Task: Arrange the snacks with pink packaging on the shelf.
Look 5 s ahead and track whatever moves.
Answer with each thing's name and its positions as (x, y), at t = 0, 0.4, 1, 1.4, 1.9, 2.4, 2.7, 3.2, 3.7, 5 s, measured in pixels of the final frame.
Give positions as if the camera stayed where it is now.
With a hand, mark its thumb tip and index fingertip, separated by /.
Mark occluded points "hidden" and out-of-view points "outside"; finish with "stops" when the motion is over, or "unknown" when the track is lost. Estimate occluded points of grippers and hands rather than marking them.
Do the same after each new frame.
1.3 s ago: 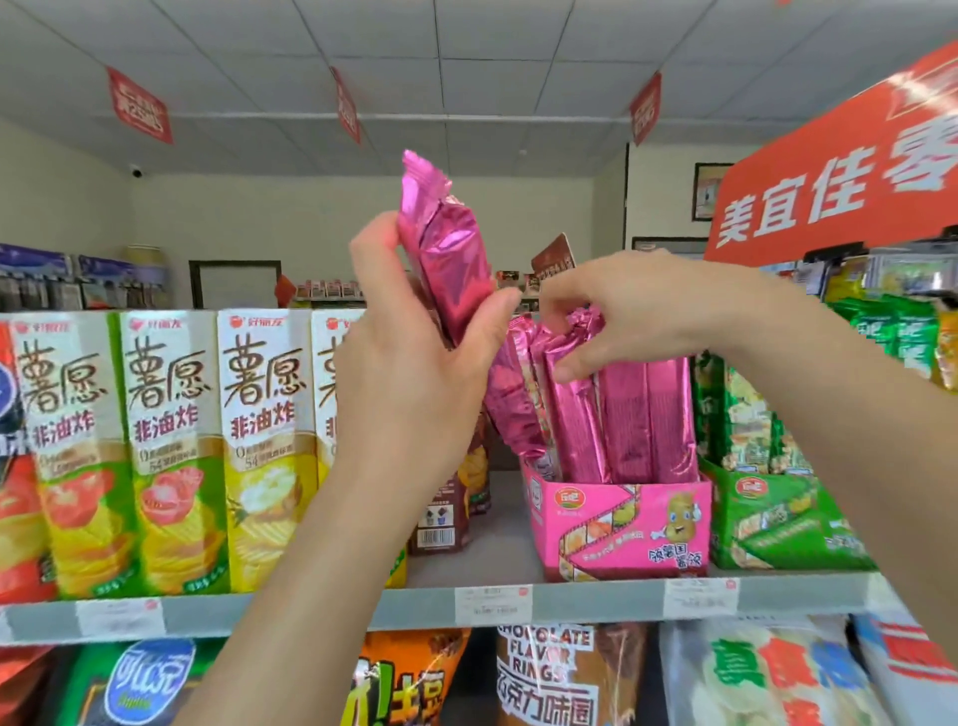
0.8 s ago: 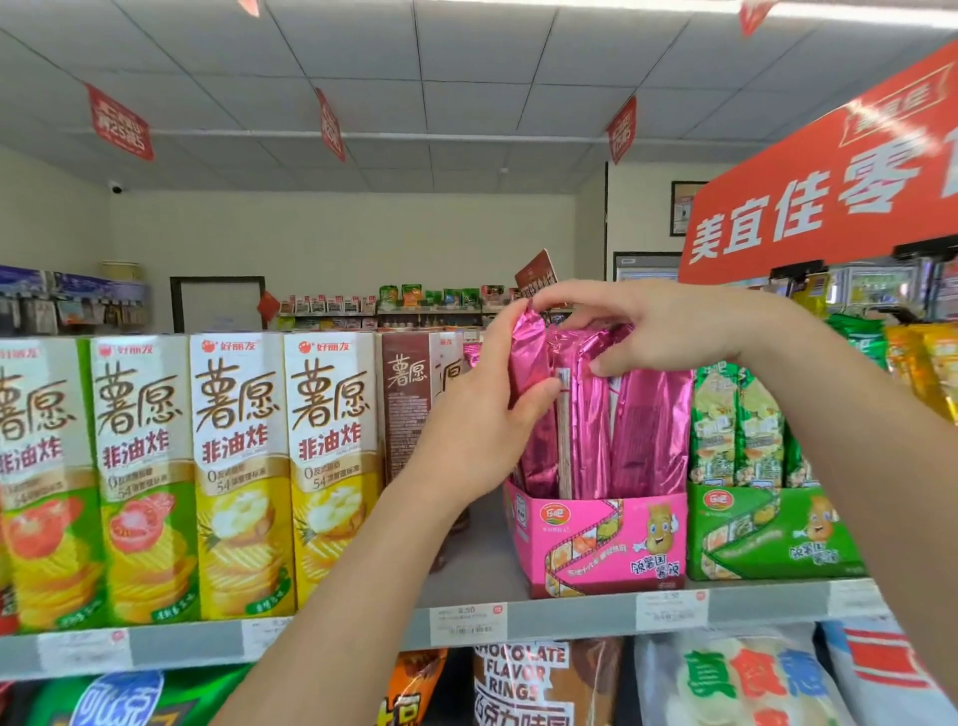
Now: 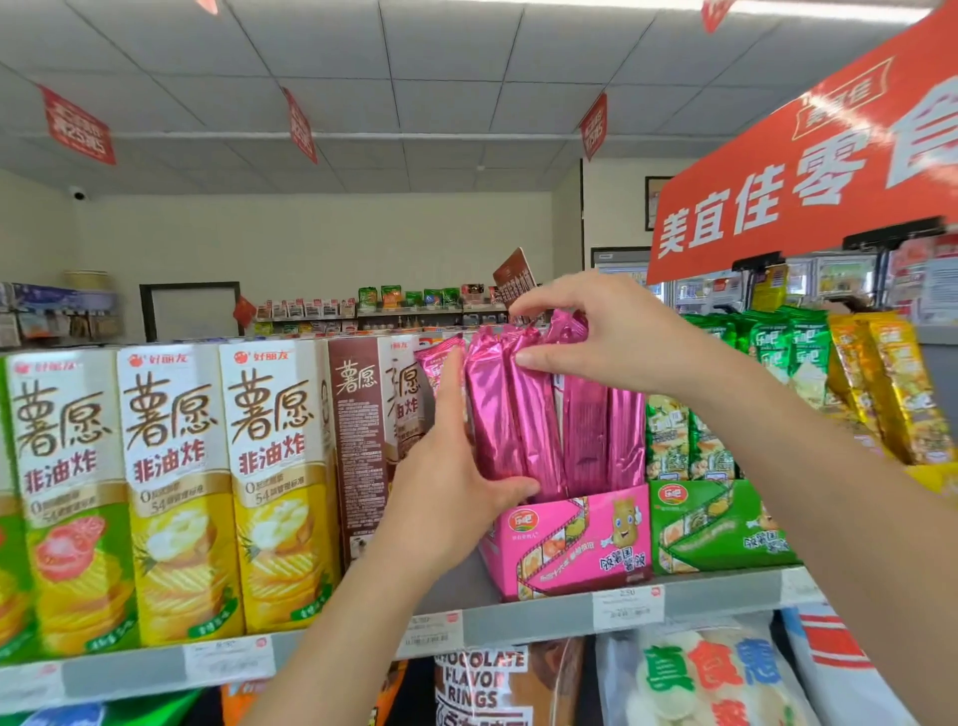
pink foil snack packet: (494, 416) (480, 418) (475, 413) (458, 415) hidden hidden hidden hidden hidden hidden
pink display box of snack packets: (569, 536) (560, 539) (517, 542) (514, 531) (531, 525) (516, 541) (512, 552) (519, 551) (519, 551) (552, 540)
green display box of snack packets: (721, 524) (721, 524) (721, 524) (721, 524) (734, 516) (749, 519) (749, 519) (749, 519) (749, 519) (739, 525)
left hand: (547, 484)/(455, 334) (514, 480)/(450, 349) (490, 546)/(492, 523) (553, 548)/(546, 494) (540, 531)/(507, 527) (466, 528)/(453, 519) (464, 433)/(463, 419) (522, 382)/(516, 369) (530, 347)/(544, 312) (494, 529)/(497, 505)
right hand: (512, 352)/(503, 303) (551, 383)/(548, 305) (566, 472)/(582, 451) (538, 548)/(523, 508) (593, 487)/(577, 451) (555, 527)/(559, 492) (569, 550)/(582, 517) (552, 476)/(612, 401) (583, 364)/(586, 348) (696, 500)/(676, 483)

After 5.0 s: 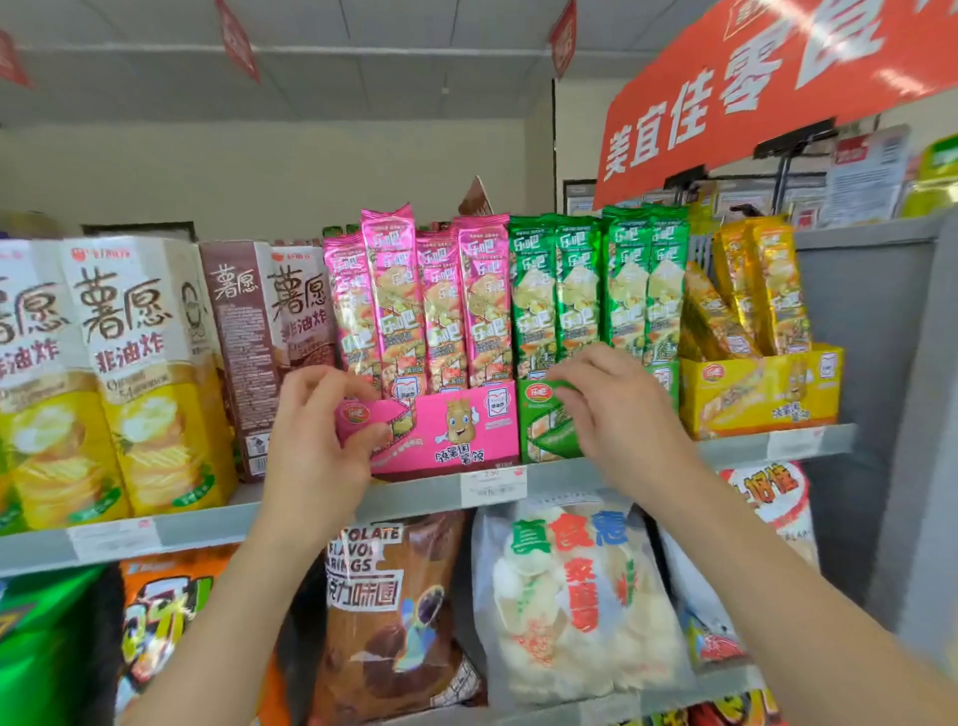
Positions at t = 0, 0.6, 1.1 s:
green display box of snack packets: (596, 410) (621, 412) (621, 412)
left hand: (378, 426)/(374, 401) (486, 417)/(495, 375) (482, 414)/(483, 379)
right hand: (566, 392)/(550, 379) (713, 371)/(710, 373) (721, 391)/(704, 360)

